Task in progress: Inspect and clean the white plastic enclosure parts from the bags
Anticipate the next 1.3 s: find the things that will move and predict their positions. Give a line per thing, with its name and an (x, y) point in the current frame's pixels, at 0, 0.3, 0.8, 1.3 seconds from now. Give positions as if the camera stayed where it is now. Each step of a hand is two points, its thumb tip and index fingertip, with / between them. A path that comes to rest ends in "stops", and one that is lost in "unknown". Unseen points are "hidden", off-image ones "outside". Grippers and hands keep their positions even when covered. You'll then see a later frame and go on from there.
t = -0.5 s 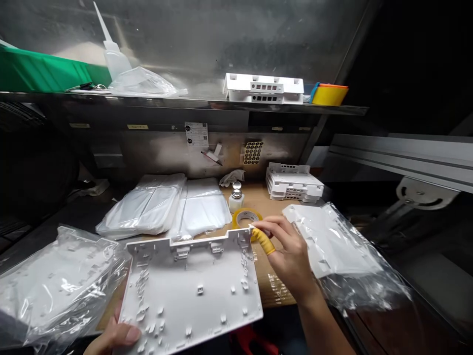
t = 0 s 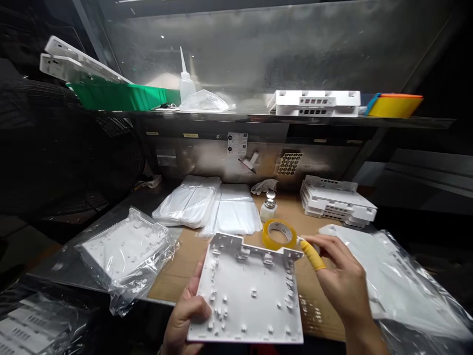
white plastic enclosure panel: (248, 291) (259, 310) (265, 303) (239, 285)
yellow-handled trimming knife: (312, 255) (257, 252) (270, 242) hidden
left hand: (212, 313)/(205, 252) (251, 328)/(236, 250) (235, 317)/(227, 244) (179, 306)/(195, 240)
right hand: (312, 252)/(302, 240) (256, 243)/(249, 238) (269, 235)/(263, 230) unknown

